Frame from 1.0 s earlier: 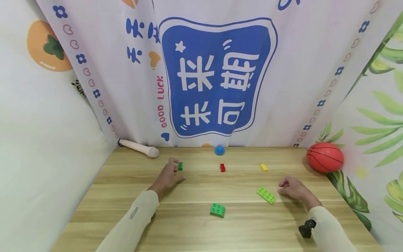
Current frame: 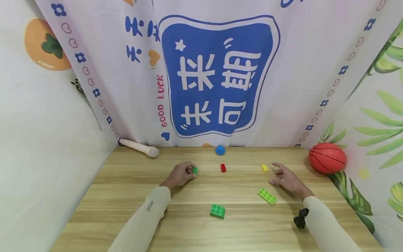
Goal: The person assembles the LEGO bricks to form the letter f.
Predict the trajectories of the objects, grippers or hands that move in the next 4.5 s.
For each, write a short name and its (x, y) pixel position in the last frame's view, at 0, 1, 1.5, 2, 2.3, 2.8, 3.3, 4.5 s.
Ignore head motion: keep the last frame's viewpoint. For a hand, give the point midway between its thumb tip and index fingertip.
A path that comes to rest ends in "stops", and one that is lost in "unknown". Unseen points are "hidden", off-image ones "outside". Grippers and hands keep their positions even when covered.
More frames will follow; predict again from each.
small yellow LEGO brick: (264, 167) (263, 170) (242, 163) (196, 166) (194, 168) stops
right hand: (265, 171) (257, 173) (236, 164) (191, 166) (188, 169) (188, 171) stops

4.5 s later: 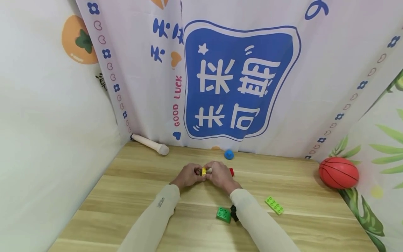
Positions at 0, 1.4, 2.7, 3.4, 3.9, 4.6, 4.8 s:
lime green flat LEGO plate: (275, 205) (275, 205) (272, 205) (249, 180) (219, 169) (207, 169) (207, 169)
right hand: (198, 173) (244, 190) (264, 206) (241, 181) (213, 170) (201, 170) (201, 170)

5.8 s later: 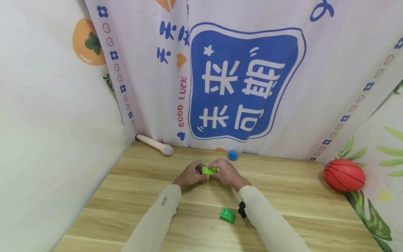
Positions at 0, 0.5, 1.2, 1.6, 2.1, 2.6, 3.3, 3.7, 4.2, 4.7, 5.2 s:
small red LEGO brick: (235, 173) (235, 173) (235, 173) (235, 173) (235, 173) (235, 173) (236, 173) (236, 173) (231, 169) (210, 166) (209, 166)
right hand: (204, 171) (204, 171) (204, 171) (209, 171) (233, 166) (231, 170) (229, 173) (229, 173) (224, 168) (204, 166) (202, 168)

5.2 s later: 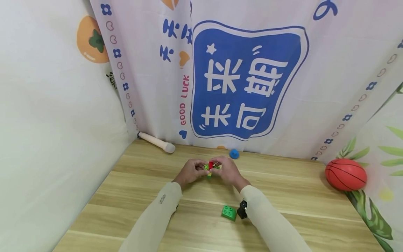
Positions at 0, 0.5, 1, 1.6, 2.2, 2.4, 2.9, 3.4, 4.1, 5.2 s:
green curved LEGO brick: (229, 212) (229, 212) (229, 212) (229, 212) (229, 212) (229, 212) (229, 214) (231, 208) (233, 193) (216, 163)
right hand: (204, 166) (204, 167) (204, 167) (204, 168) (206, 170) (212, 177) (220, 219) (221, 210) (226, 193) (209, 163)

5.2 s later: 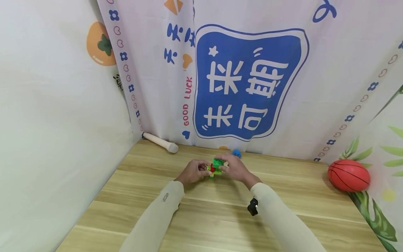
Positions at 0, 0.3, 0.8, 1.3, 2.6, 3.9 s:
small green LEGO brick: (212, 177) (212, 177) (211, 177) (212, 177) (212, 178) (216, 186)
right hand: (211, 162) (210, 162) (209, 164) (210, 164) (214, 171) (220, 181)

